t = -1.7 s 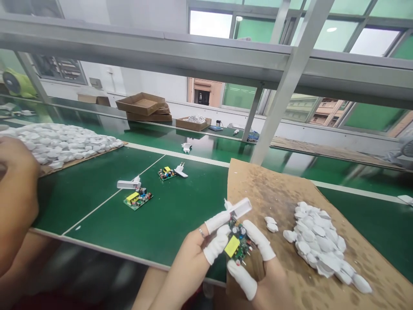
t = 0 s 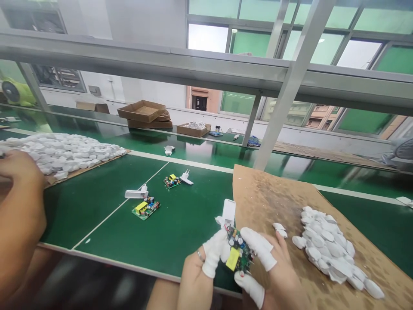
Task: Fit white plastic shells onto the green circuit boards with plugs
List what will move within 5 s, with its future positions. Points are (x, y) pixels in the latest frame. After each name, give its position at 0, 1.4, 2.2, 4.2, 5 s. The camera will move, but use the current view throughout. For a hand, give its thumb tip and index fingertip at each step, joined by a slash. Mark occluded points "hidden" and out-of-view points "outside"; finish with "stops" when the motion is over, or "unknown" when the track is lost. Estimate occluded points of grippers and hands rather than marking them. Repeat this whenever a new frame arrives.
green circuit board with white plug: (237, 252) (172, 152) stops
green circuit board with white plug: (146, 208) (222, 219) (246, 237) hidden hidden
small white shell piece: (280, 229) (273, 221) (258, 239) hidden hidden
left hand: (219, 229)/(226, 231) (216, 225)/(218, 210) (263, 235)/(249, 222) unknown
right hand: (250, 264)/(243, 236) (280, 230)/(270, 226) (266, 251)/(255, 238) unknown

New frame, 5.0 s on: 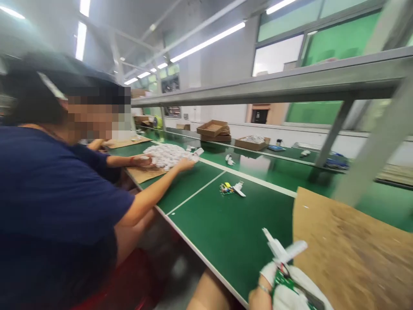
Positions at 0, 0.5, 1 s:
green circuit board with white plug: hidden (290, 289) (287, 262)

